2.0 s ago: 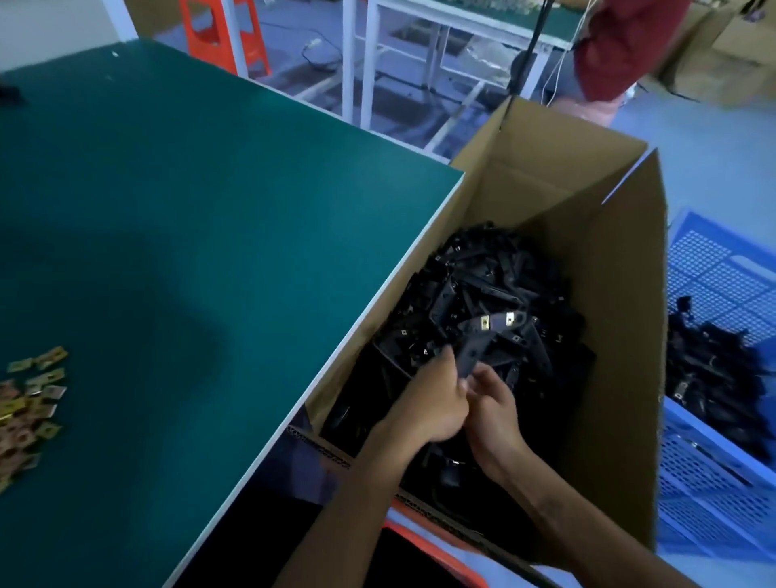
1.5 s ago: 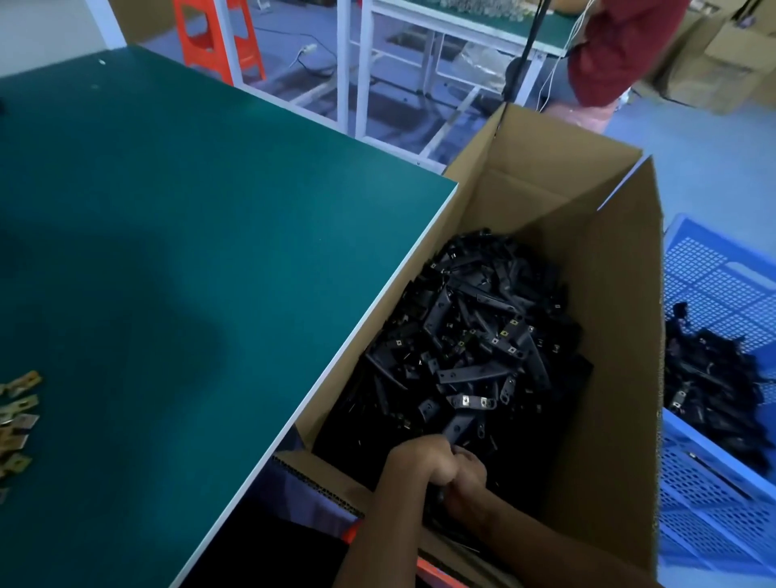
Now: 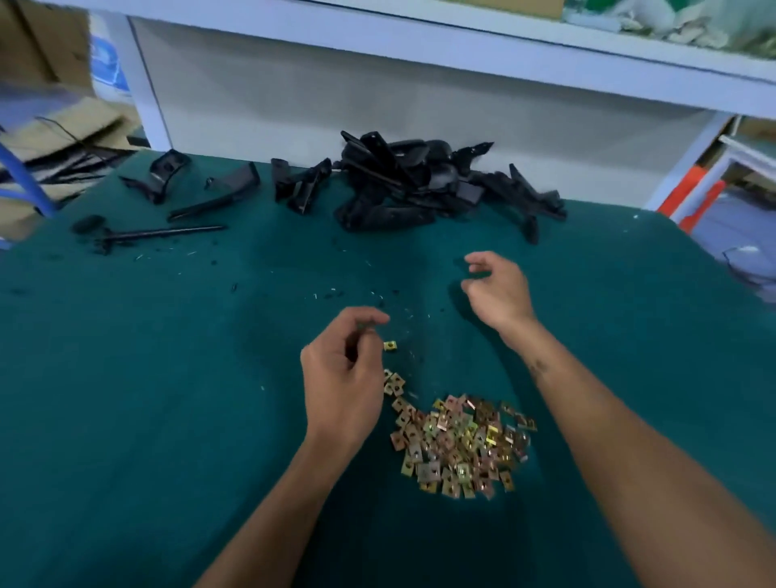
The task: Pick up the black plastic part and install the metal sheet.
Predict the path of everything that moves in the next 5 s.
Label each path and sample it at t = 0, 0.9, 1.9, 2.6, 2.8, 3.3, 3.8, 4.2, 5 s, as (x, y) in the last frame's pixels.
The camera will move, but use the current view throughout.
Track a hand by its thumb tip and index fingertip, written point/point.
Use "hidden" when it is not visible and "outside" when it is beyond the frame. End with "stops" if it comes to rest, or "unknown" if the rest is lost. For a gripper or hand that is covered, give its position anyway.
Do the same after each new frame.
black L-shaped plastic part: hidden (462, 183) (295, 293) (320, 299) (338, 302) (371, 313) (392, 322) (390, 320) (385, 318)
left hand: (360, 331)/(384, 324) (362, 333)/(378, 312) (300, 289)/(331, 282) (322, 298)/(340, 301) (339, 306)/(355, 308) (376, 321)/(384, 339) (405, 326)/(397, 351) (404, 325)/(390, 352) (399, 323)/(387, 347)
right hand: (470, 283)/(463, 257) (492, 200)/(506, 197) (378, 382)/(354, 368) (399, 352)/(380, 336) (408, 355)/(397, 355) (443, 334)/(454, 317) (454, 333)/(463, 301) (454, 327)/(468, 303) (445, 323)/(455, 318)

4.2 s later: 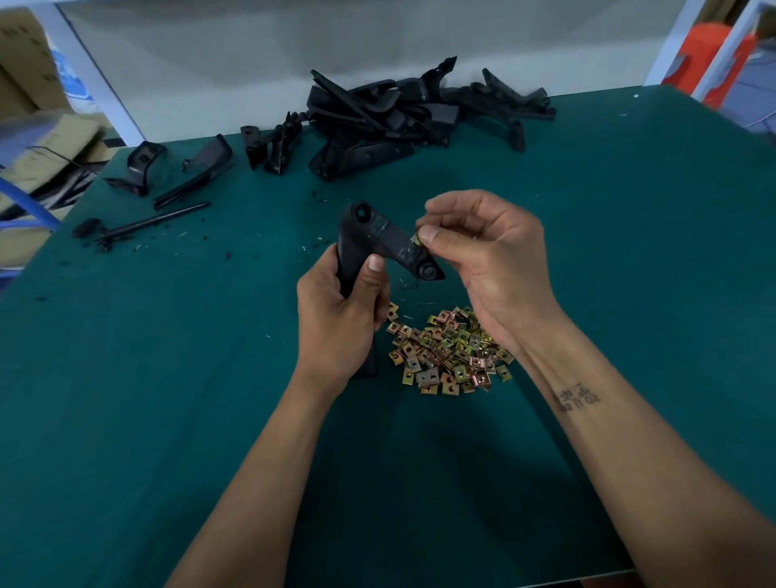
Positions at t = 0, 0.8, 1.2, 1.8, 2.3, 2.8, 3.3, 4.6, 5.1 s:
black L-shaped plastic part: (361, 247) (357, 247) (352, 246) (335, 245) (329, 246) (329, 245) (343, 245) (397, 264) (398, 261)
small brass metal clip: (416, 239) (408, 242) (401, 251) (376, 241) (371, 237) (371, 237) (388, 241) (437, 281) (440, 280)
small brass metal clip: hidden hidden hidden hidden hidden (391, 299) (420, 259) (430, 221) (432, 230)
left hand: (375, 249)/(370, 278) (370, 248)/(366, 275) (369, 249)/(367, 277) (347, 252)/(349, 272) (339, 253)/(343, 274) (340, 254)/(342, 272) (354, 254)/(358, 273) (409, 277)/(392, 301) (409, 275)/(393, 298)
right hand: (422, 240)/(430, 212) (412, 237)/(417, 228) (411, 247)/(425, 236) (423, 247)/(408, 240) (383, 309)/(383, 297) (392, 309)/(389, 291) (422, 277)/(425, 245) (436, 231)/(444, 218) (433, 243)/(427, 226)

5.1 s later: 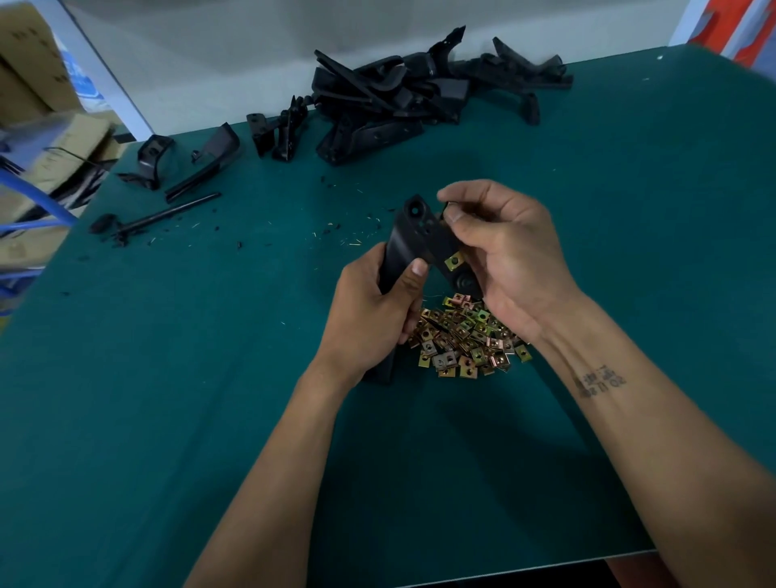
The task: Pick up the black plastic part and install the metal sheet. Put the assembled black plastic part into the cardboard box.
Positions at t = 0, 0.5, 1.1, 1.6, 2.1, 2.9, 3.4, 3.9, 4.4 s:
black L-shaped plastic part: (410, 242) (409, 243) (408, 243) (407, 243) (401, 241) (379, 243) (368, 239) (367, 241) outside
small brass metal clip: (453, 261) (453, 261) (454, 261) (454, 262) (449, 260) (436, 271) (408, 245) (300, 215) (551, 459)
small brass metal clip: (444, 209) (438, 208) (437, 213) (439, 218) (431, 215) (394, 223) (379, 216) (328, 208) (562, 405)
left hand: (422, 257)/(406, 281) (423, 256)/(405, 284) (421, 255)/(404, 282) (421, 255)/(404, 283) (415, 256)/(402, 284) (397, 255)/(386, 284) (387, 251)/(389, 273) (355, 231)/(408, 229) outside
right hand: (445, 222)/(439, 204) (437, 214)/(442, 203) (436, 215)/(447, 212) (444, 215)/(448, 221) (435, 213)/(441, 204) (424, 235)/(401, 222) (397, 269)/(393, 197) (389, 288)/(400, 270) outside

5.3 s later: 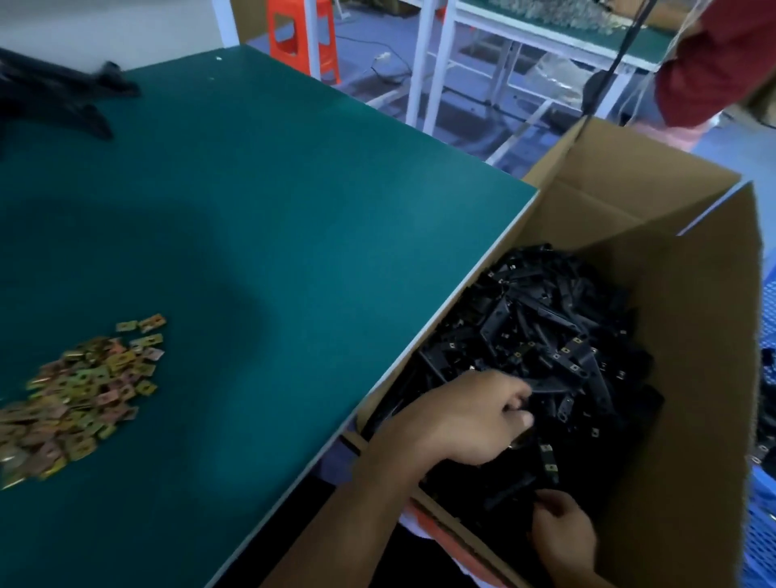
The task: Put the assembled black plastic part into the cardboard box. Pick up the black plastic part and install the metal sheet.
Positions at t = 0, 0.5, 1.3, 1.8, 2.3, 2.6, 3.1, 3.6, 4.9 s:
left hand: (526, 410)/(526, 383) outside outside outside outside outside outside outside outside
right hand: (538, 506)/(535, 494) (388, 248)/(384, 227) outside outside outside outside outside (25, 378)/(20, 382) (18, 314)/outside

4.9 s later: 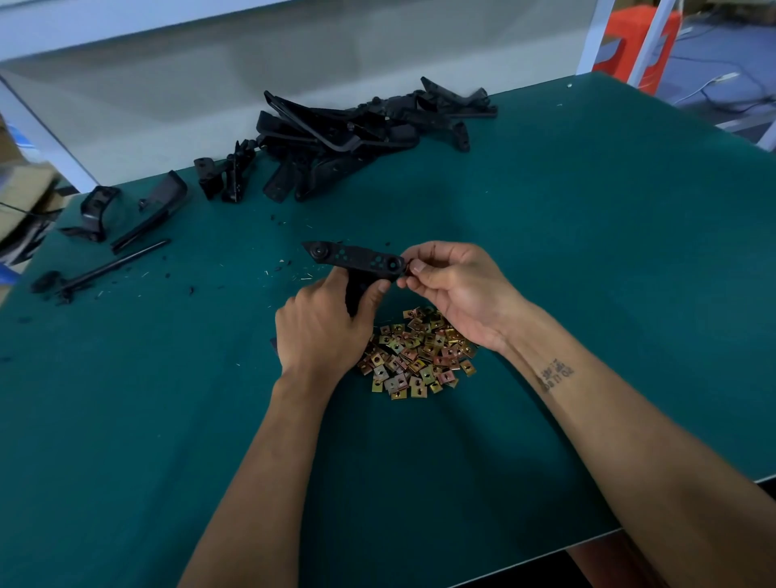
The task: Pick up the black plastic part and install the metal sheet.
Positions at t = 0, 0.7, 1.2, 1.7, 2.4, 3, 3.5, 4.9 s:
black L-shaped plastic part: (359, 270) (358, 270) (359, 270) (363, 272) (378, 278) (373, 277) (374, 279) (334, 258)
small copper-colored metal clip: (409, 267) (431, 239) (433, 238) (439, 221) (420, 233) (398, 258) (401, 263) (358, 246)
left hand: (383, 280)/(348, 293) (385, 280)/(347, 296) (386, 280)/(348, 296) (389, 281)/(352, 297) (400, 289)/(362, 303) (392, 287)/(359, 303) (393, 286)/(362, 301) (357, 260)/(334, 281)
right hand: (414, 274)/(402, 265) (438, 246)/(422, 233) (434, 247)/(415, 235) (448, 228)/(438, 219) (426, 243)/(421, 233) (402, 263)/(401, 255) (400, 266)/(402, 259) (426, 250)/(411, 251)

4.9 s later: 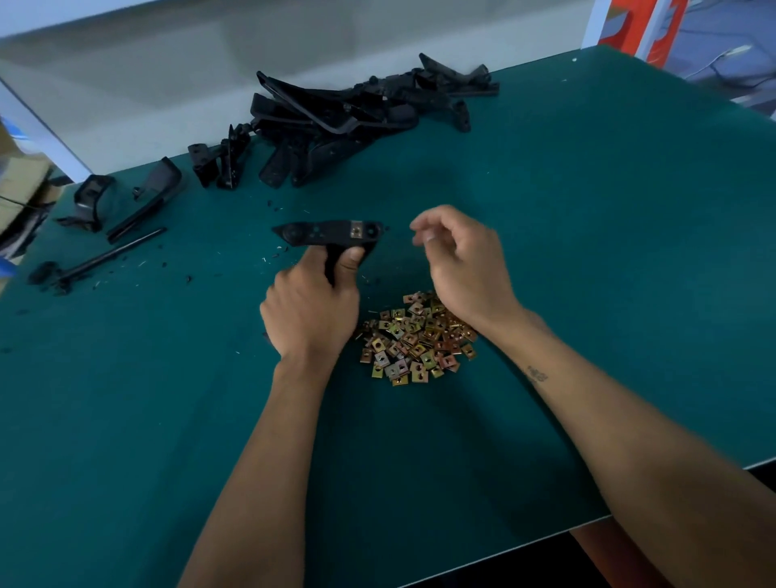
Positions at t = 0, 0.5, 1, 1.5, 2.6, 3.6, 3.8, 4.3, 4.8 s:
black L-shaped plastic part: (332, 242) (338, 246) (341, 246) (342, 246) (357, 254) (378, 267) stops
small copper-colored metal clip: (356, 229) (361, 234) (364, 236) (365, 237) (384, 247) hidden hidden hidden hidden
small brass metal clip: hidden hidden hidden hidden (423, 216) (386, 241) (388, 242) (383, 245) (384, 248)
left hand: (355, 244)/(332, 266) (357, 249)/(334, 275) (360, 251)/(336, 280) (361, 252)/(338, 278) (374, 260)/(350, 275) (392, 281)/(368, 295) (396, 278)/(374, 290) (372, 287)/(361, 304) (375, 283)/(364, 299)
right hand: (426, 232)/(411, 234) (402, 304)/(398, 297) (409, 297)/(425, 284) (412, 292)/(418, 290) (429, 223)/(420, 214) (387, 248)/(381, 239) (393, 247)/(386, 240) (389, 248)/(381, 244) (386, 251)/(384, 249)

